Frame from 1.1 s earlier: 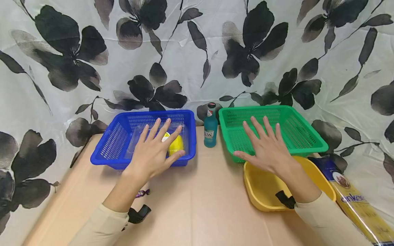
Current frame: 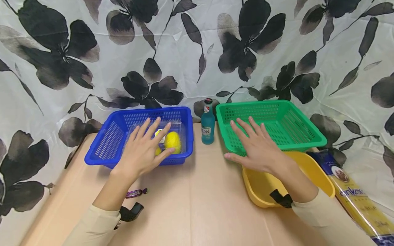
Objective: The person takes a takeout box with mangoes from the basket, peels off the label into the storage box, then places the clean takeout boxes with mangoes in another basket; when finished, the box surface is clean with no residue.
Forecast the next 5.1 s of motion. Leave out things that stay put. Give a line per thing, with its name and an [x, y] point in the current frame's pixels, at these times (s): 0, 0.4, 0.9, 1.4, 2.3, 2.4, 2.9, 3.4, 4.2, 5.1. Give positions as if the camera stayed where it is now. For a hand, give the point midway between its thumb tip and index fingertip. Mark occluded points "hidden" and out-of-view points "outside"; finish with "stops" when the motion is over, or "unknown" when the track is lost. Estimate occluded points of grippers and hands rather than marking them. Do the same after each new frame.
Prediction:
clear plastic takeout box with two mangoes: [158, 139] [158, 139] [158, 139] [158, 139] [158, 139] [158, 139] [154, 138] [148, 132] [152, 133] [187, 161]
white and yellow sticker label: [160, 135] [160, 135] [160, 135] [160, 135] [160, 135] [160, 135] [159, 135] [154, 127] [157, 128] [193, 154]

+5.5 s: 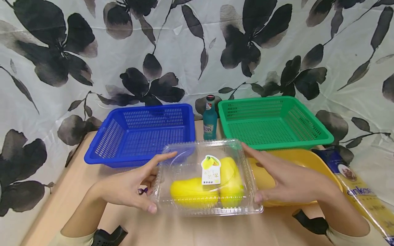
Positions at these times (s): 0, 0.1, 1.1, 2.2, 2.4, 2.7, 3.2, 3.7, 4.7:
clear plastic takeout box with two mangoes: [206, 178] [207, 180] [207, 196] stops
white and yellow sticker label: [211, 170] [212, 172] [213, 190] [212, 192] [212, 192] [210, 190] [209, 187] [209, 184] [220, 173]
left hand: [164, 181] [165, 183] [172, 198] [177, 197] stops
right hand: [246, 169] [247, 171] [241, 189] [214, 194] [211, 200] [212, 200] [213, 194] [213, 186] [222, 168]

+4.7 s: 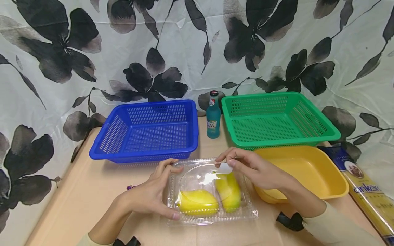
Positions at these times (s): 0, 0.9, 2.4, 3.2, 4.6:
white and yellow sticker label: [223, 169] [268, 168] [293, 177] [293, 181] hidden
right hand: [225, 165] [273, 165] [295, 180] [293, 181] [251, 178]

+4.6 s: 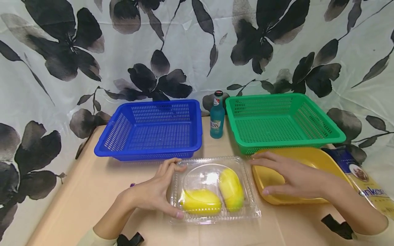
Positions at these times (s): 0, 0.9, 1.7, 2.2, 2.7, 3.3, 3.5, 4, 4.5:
clear plastic takeout box with two mangoes: [214, 190] [213, 190] [216, 186] [239, 158] [254, 136] [272, 119] [276, 116] [276, 117] [270, 124]
left hand: [183, 193] [180, 195] [183, 192] [203, 167] [223, 145] [244, 125] [249, 125] stops
right hand: [254, 179] [241, 188] [252, 183] [276, 161] [292, 139] [308, 123] [310, 119] [302, 115] [293, 121]

